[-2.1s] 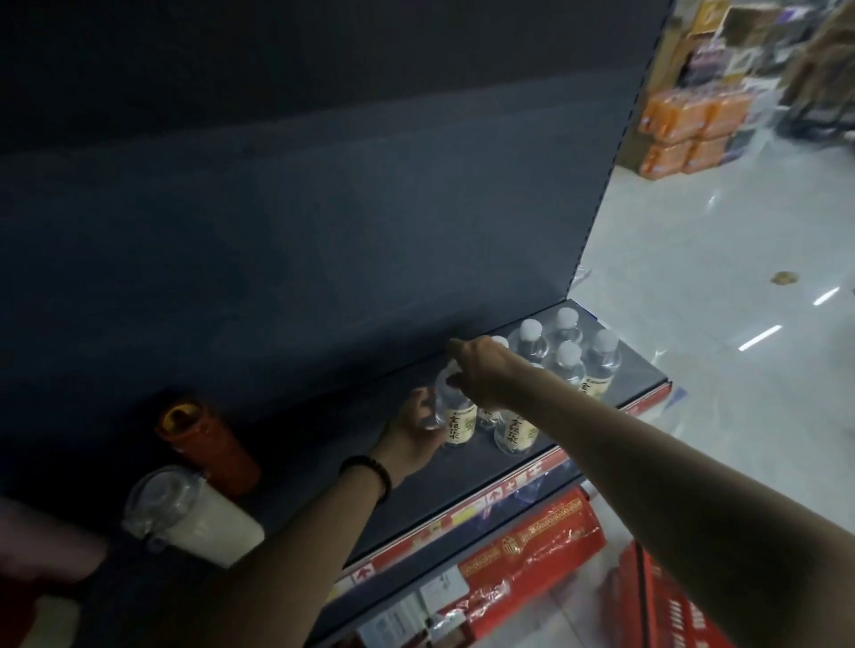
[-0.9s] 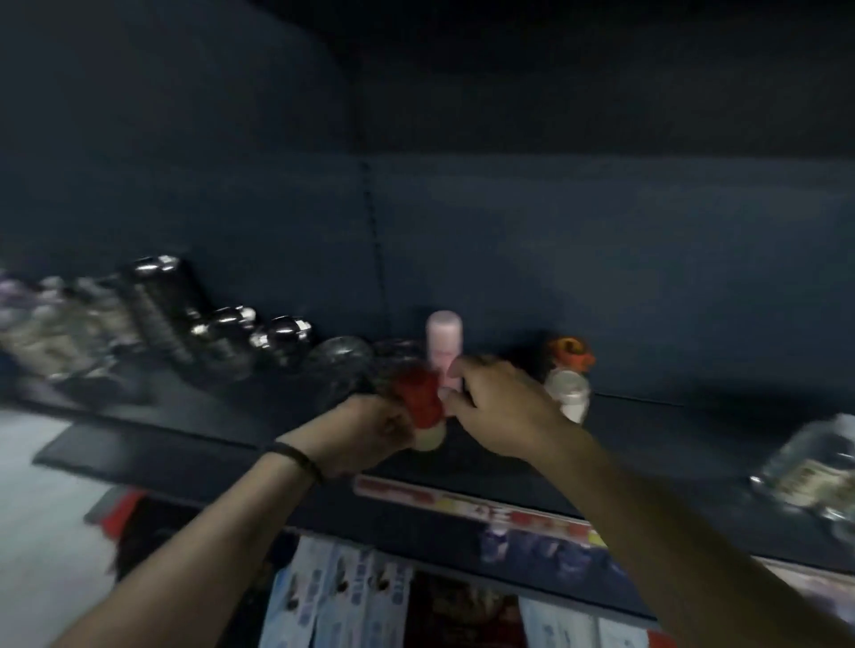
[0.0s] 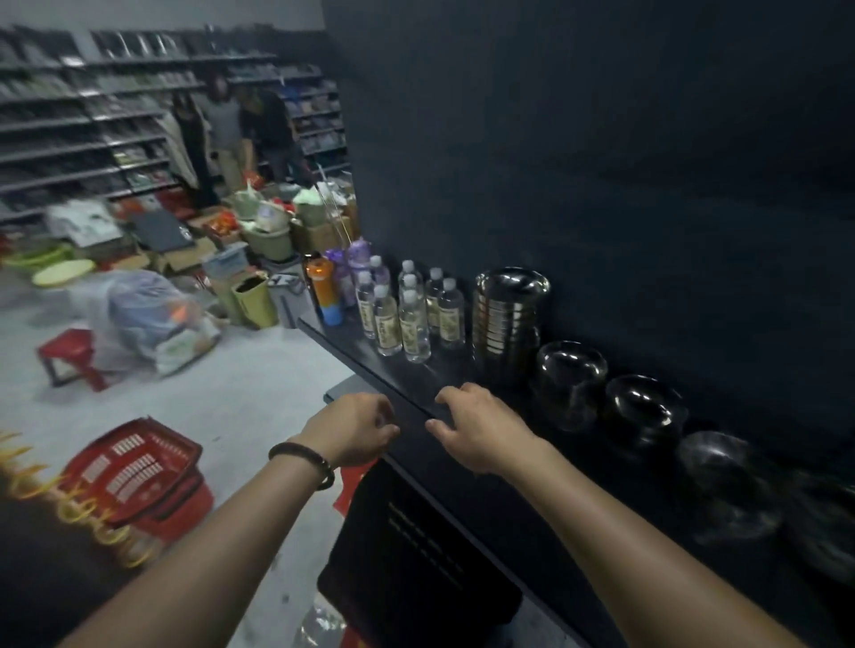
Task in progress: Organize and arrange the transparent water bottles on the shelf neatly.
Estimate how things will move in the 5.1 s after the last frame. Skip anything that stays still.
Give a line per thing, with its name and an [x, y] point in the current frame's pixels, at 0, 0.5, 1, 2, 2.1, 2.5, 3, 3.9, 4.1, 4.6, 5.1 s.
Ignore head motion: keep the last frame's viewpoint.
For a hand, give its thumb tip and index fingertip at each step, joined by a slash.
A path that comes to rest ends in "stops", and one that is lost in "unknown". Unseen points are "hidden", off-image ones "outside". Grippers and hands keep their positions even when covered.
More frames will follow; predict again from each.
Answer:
clear water bottle with white cap: [378, 274] [378, 274] [378, 274] [345, 220] [343, 209] [371, 220] [605, 462] hidden hidden hidden hidden
left hand: [400, 426]/[392, 425] [337, 330]/[337, 332] [340, 287]/[344, 280] [333, 247]/[332, 233] [336, 238]/[334, 221] [362, 256]/[368, 229] [565, 486]/[602, 439] unknown
right hand: [428, 418]/[440, 399] [362, 313]/[371, 315] [367, 258]/[372, 253] [340, 193]/[357, 193] [337, 179]/[353, 180] [360, 180]/[377, 182] [612, 397]/[644, 407] unknown

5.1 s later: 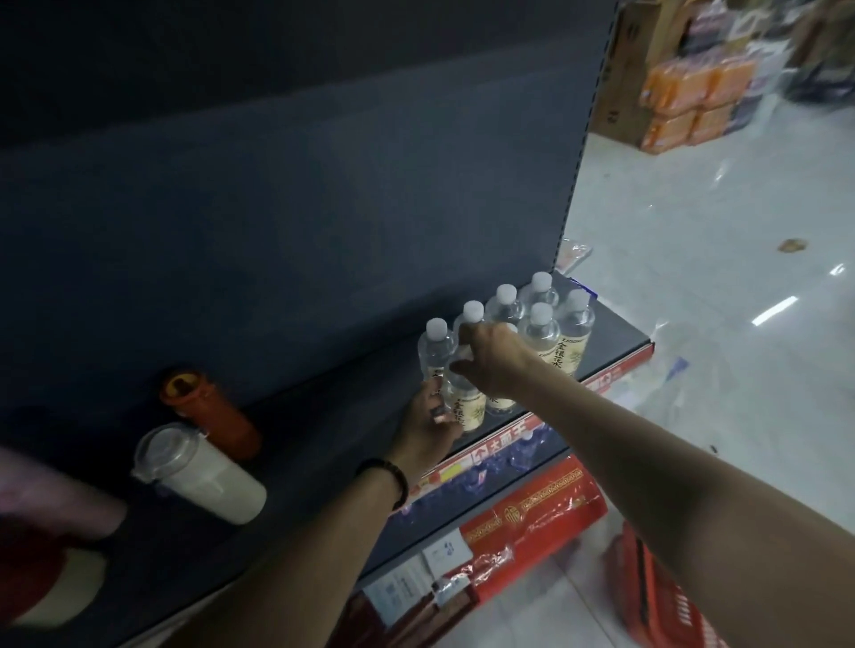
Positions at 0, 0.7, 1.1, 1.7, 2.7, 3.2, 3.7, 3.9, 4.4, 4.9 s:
left hand: [459, 429]/[464, 395] [414, 451]/[416, 435] [163, 594]/[163, 587] outside unknown
right hand: [452, 362]/[463, 339] [411, 354]/[420, 337] [138, 545]/[164, 497] outside unknown

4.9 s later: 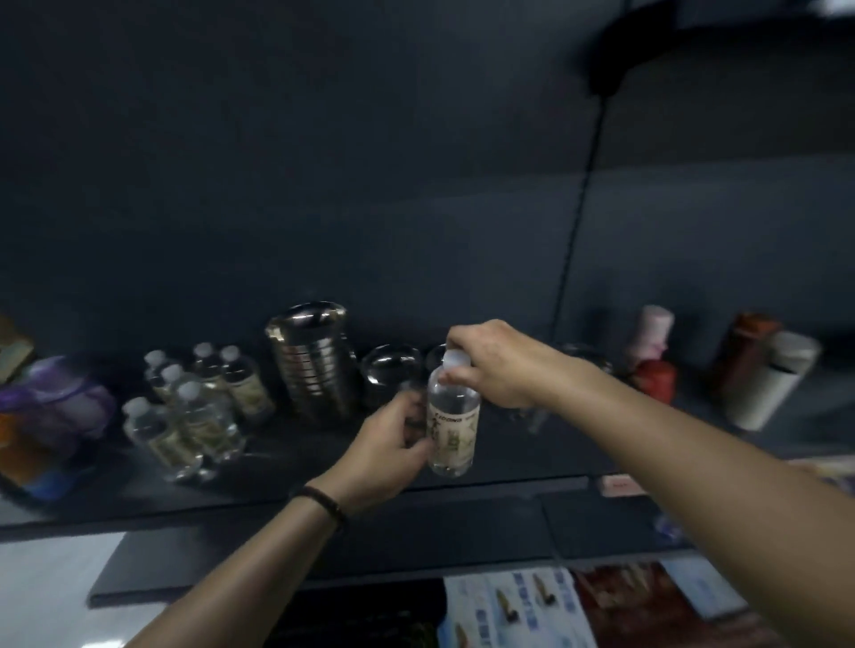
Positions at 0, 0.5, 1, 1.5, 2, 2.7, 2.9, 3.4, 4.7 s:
clear water bottle with white cap: [453, 415] [807, 471] outside outside outside outside outside stops
left hand: [426, 442]/[434, 405] [809, 491]/[796, 453] outside outside outside outside outside [780, 409]/[760, 413] [148, 428]/[151, 422]
right hand: [437, 374]/[458, 366] [835, 422]/[849, 414] outside outside outside outside outside [788, 357]/[760, 340] [184, 385]/[200, 384]

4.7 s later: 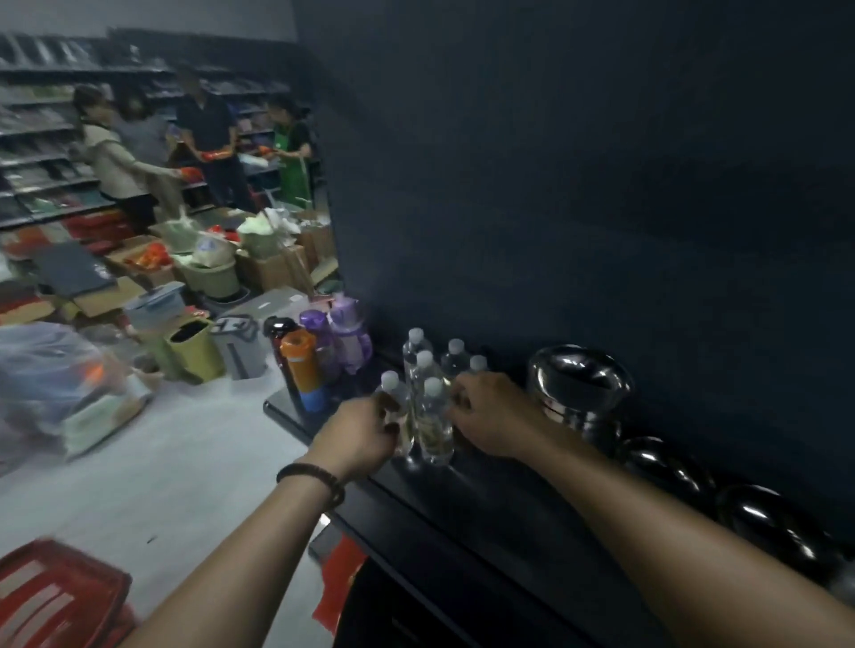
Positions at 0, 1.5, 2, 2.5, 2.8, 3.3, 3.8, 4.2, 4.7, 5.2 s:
clear water bottle with white cap: [415, 351] [374, 282] [501, 373] hidden hidden hidden hidden hidden hidden hidden
left hand: [397, 426]/[399, 416] [375, 315]/[373, 288] [482, 399]/[497, 357] outside unknown
right hand: [442, 402]/[456, 409] [392, 255]/[393, 249] [507, 321]/[523, 314] outside unknown

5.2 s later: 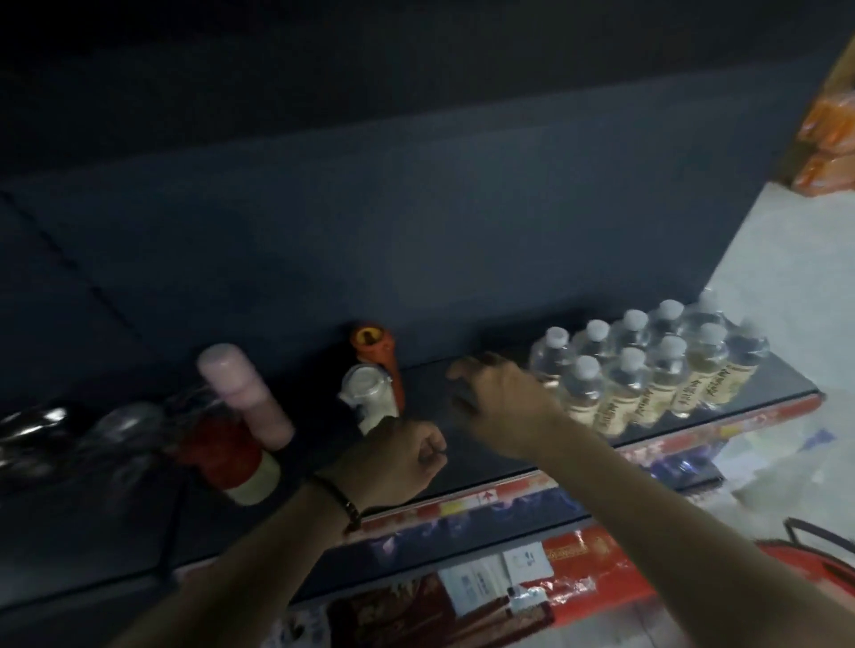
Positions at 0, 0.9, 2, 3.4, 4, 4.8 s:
clear water bottle with white cap: outside outside outside outside outside [448, 438]
left hand: [444, 457]/[439, 455] outside outside outside outside [395, 482]/[421, 449]
right hand: [448, 399]/[449, 377] outside outside outside outside [415, 400]/[441, 390]

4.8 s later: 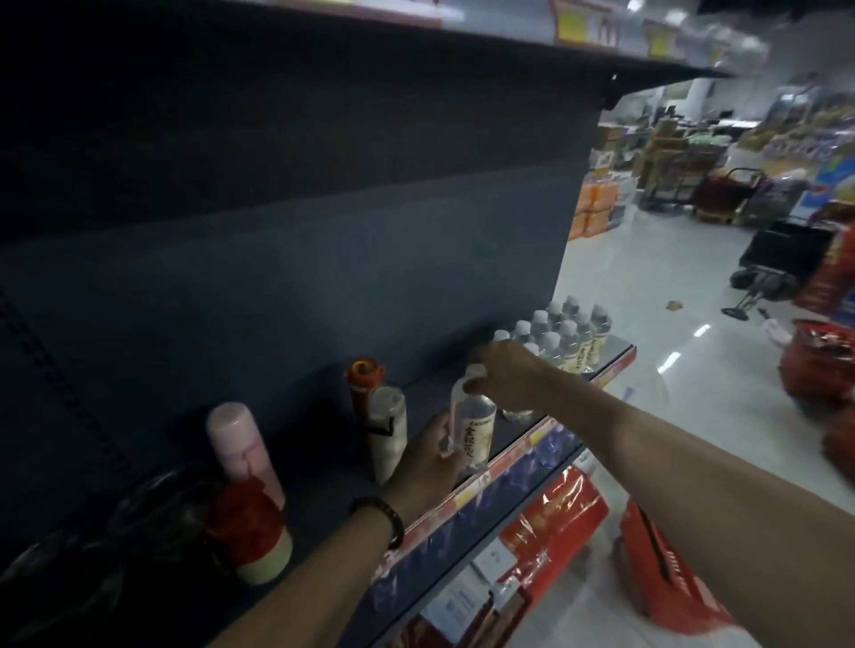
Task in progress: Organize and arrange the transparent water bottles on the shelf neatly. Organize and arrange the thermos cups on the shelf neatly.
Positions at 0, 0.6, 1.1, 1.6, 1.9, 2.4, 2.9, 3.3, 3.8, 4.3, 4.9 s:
clear water bottle with white cap: [472, 420] [473, 385] [475, 383] [474, 386] [474, 386] [474, 386] [474, 386] [474, 386] hidden hidden hidden
cream thermos with clear lid: [387, 432] [387, 432] [387, 432] [387, 432] [387, 432] [385, 437] [329, 492] outside outside hidden hidden
left hand: [462, 453]/[474, 420] [477, 388]/[474, 375] [487, 388]/[477, 364] [487, 428]/[480, 423] [391, 486]/[399, 478] [398, 458]/[384, 422] [361, 506]/[319, 472] outside unknown
right hand: [466, 380]/[475, 372] [475, 358]/[473, 349] [477, 354]/[475, 347] [473, 348]/[475, 336] [427, 428]/[424, 419] [407, 430]/[404, 421] [337, 503]/[348, 467] outside unknown

